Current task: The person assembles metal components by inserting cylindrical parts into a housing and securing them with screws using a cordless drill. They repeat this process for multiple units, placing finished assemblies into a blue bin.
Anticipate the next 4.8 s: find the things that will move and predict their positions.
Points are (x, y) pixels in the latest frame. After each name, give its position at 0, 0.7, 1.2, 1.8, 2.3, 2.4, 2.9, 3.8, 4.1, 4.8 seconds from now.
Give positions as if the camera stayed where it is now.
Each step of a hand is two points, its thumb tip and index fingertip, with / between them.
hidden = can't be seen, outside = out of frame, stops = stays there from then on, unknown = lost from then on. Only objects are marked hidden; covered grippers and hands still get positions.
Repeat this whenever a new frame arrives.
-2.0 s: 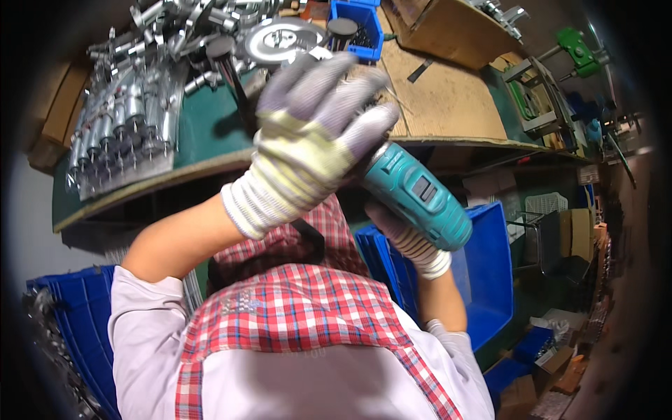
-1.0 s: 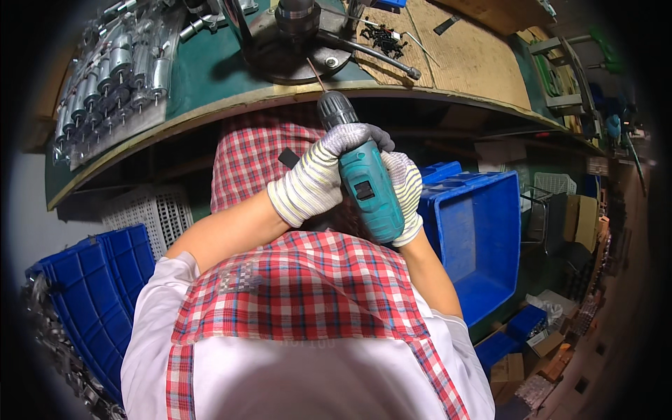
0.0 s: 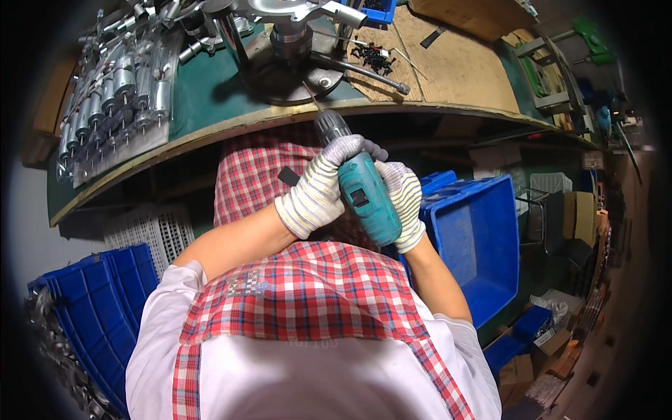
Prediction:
teal cordless drill: (363, 191) (489, 61) (473, 72) stops
round silver housing with motor: (294, 8) (294, 8) (288, 10) (288, 18) (295, 17) (318, 22) (523, 199) hidden hidden hidden
silver cylindrical motor with wire: hidden hidden hidden hidden hidden hidden hidden (138, 59) (125, 86) (267, 84)
metal fixture lever: (364, 73) (364, 73) (346, 71) hidden hidden hidden (239, 103) stops
left hand: (352, 136)/(370, 148) (289, 80)/(260, 58) (283, 45)/(302, 28) (299, 53)/(290, 33) (284, 39)/(277, 10) (296, 56)/(302, 11) (407, 180)/(395, 148) (147, 60)/(130, 42) (140, 105)/(123, 61) (226, 103)/(232, 6)
right hand: (354, 186)/(366, 170) (484, 79)/(505, 59) (371, 84)/(383, 91) (219, 155)/(227, 152) (308, 136)/(307, 138) (348, 129)/(354, 112) (507, 212)/(502, 204) (505, 220)/(515, 214) (448, 130)/(454, 107) (261, 63)/(273, 46)

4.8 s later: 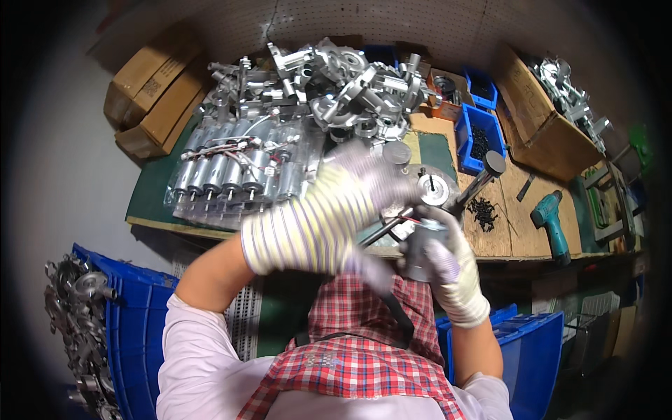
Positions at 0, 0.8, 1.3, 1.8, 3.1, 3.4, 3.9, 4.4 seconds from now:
round silver housing: hidden (336, 188) (379, 294) (379, 282) (427, 290) (428, 291) (394, 306) (393, 308)
silver cylindrical motor with wire: (423, 250) (497, 296) (422, 317) (397, 289) hidden hidden hidden hidden
metal fixture lever: (382, 231) (382, 231) (382, 231) (382, 231) (377, 224) (368, 216) (363, 216) (363, 216)
left hand: (396, 261)/(411, 169) (313, 202)/(308, 178) (381, 315)/(375, 288) (376, 302)/(366, 279) (373, 274)/(369, 238) (369, 256)/(371, 234) (399, 309)/(406, 282) (392, 296)/(404, 275)
right hand: (431, 241)/(425, 208) (487, 318)/(511, 296) (443, 331)/(431, 323) (431, 310)/(429, 282) (420, 296)/(418, 275) (436, 294)/(425, 282) (390, 342)/(394, 329) (388, 342)/(390, 330)

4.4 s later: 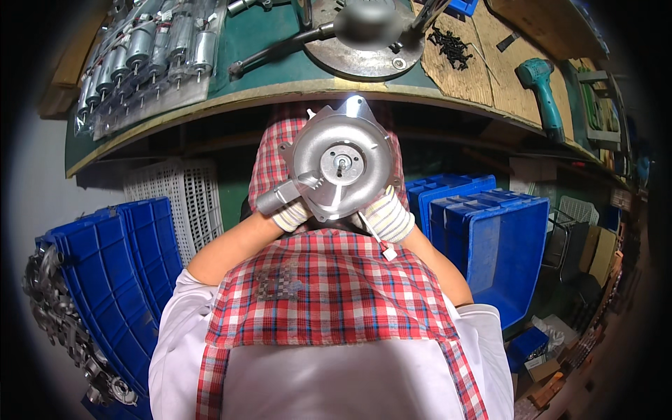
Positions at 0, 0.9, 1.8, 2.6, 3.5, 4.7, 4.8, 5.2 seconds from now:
round silver housing: (341, 163) (299, 98) (344, 132) (351, 138) (339, 117) (335, 111) (338, 114) (345, 121)
small black screw: hidden hidden (362, 128) (366, 135) (356, 113) (348, 103) (354, 107) (352, 115)
left hand: (333, 145)/(350, 120) (284, 95)/(306, 70) (344, 139)/(335, 99) (349, 132)/(356, 107) (307, 115)/(330, 90) (313, 98)/(333, 74) (320, 102)/(330, 76) (337, 117)/(322, 88)
right hand: (342, 209)/(343, 194) (459, 70)/(460, 63) (377, 134)/(379, 118) (407, 96)/(412, 88) (458, 26)/(465, 24) (386, 103)/(392, 88) (352, 135)/(361, 115) (348, 140)/(356, 134)

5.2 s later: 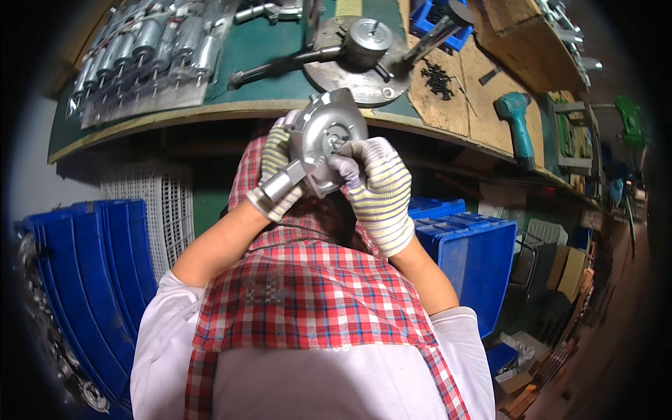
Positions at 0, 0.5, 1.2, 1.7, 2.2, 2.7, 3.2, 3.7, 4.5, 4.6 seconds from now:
teal cordless drill: (516, 119) (516, 119) (516, 119) (516, 119) (516, 119) (515, 114) (555, 138) (375, 208) (375, 202) (374, 200)
round silver housing: (330, 142) (321, 148) (328, 143) (334, 138) (339, 144) (254, 169) (251, 181) (254, 176) (260, 182) (259, 182)
small black screw: (337, 136) (334, 144) (342, 141) (316, 150) (290, 159) (266, 170) (262, 178) (265, 175) hidden hidden
small black screw: (333, 153) (328, 153) (323, 153) (299, 162) (274, 171) (251, 181) (252, 189) (255, 184) (262, 190) (262, 190)
left hand: (323, 137)/(311, 107) (330, 164)/(323, 125) (300, 125)/(337, 114) (306, 138)/(324, 118) (316, 144)/(323, 123) (255, 158)/(266, 134) (232, 158)/(255, 156) (240, 172)/(251, 165) (256, 185)/(250, 169) (258, 186)/(251, 169)
right hand: (334, 161)/(342, 155) (326, 185)/(334, 151) (459, 89)/(460, 81) (365, 121)/(368, 115) (347, 140)/(354, 132) (513, 123)/(538, 113) (530, 142)/(526, 132) (360, 247)/(352, 229) (365, 230)/(346, 221) (362, 230)/(345, 220)

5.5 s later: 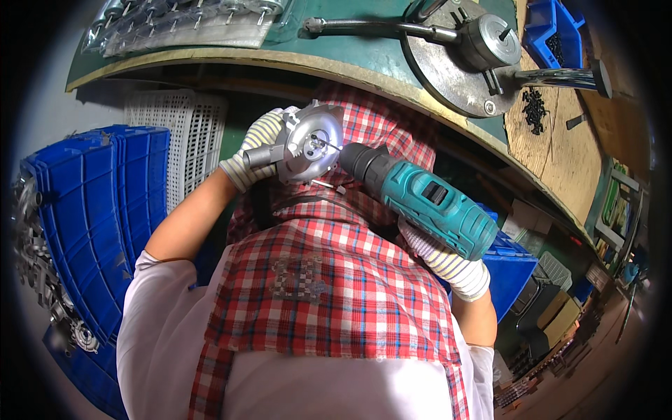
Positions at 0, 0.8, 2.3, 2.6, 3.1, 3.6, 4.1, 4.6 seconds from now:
teal cordless drill: (428, 205) (422, 215) (423, 210) (423, 211) (595, 280) (600, 221) (599, 163) (583, 159)
round silver housing: (311, 144) (309, 143) (312, 145) (314, 147) (587, 60) (544, 7) (568, 24) (548, 11)
left hand: (310, 159)/(306, 128) (300, 144)/(301, 113) (296, 124)/(307, 116) (292, 115)/(311, 107) (462, 45)/(492, 8) outside (518, 15)/outside (503, 14)/outside
right hand: (410, 234)/(393, 219) (399, 247)/(390, 231) (395, 238)/(394, 215) (395, 239)/(396, 214) (576, 267)/(579, 245) (584, 204)/(587, 195) (588, 155)/(611, 161) (586, 162)/(599, 144)

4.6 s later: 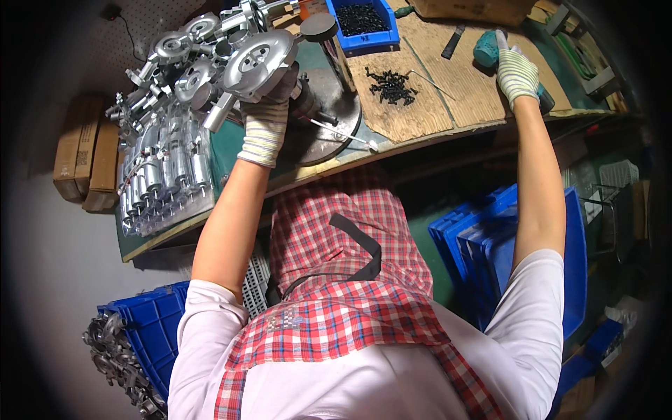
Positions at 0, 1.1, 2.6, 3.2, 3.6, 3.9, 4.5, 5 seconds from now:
teal cordless drill: (498, 59) (490, 54) (495, 62) (495, 62) (490, 55) (490, 51) outside outside
round silver housing: (258, 63) (273, 69) (282, 62) (281, 64) (258, 71) stops
metal fixture lever: hidden hidden (293, 170) (361, 137) (365, 126) stops
left hand: (292, 72)/(274, 54) (307, 95)/(301, 75) (312, 89)/(331, 69) (302, 95)/(326, 75) (297, 109)/(276, 85) (229, 137)/(222, 112) outside outside
right hand: (509, 56)/(498, 29) (499, 52)/(494, 29) (272, 205)/(273, 204) (424, 121)/(422, 95) (495, 80)/(504, 51) (506, 68)/(514, 43) outside outside

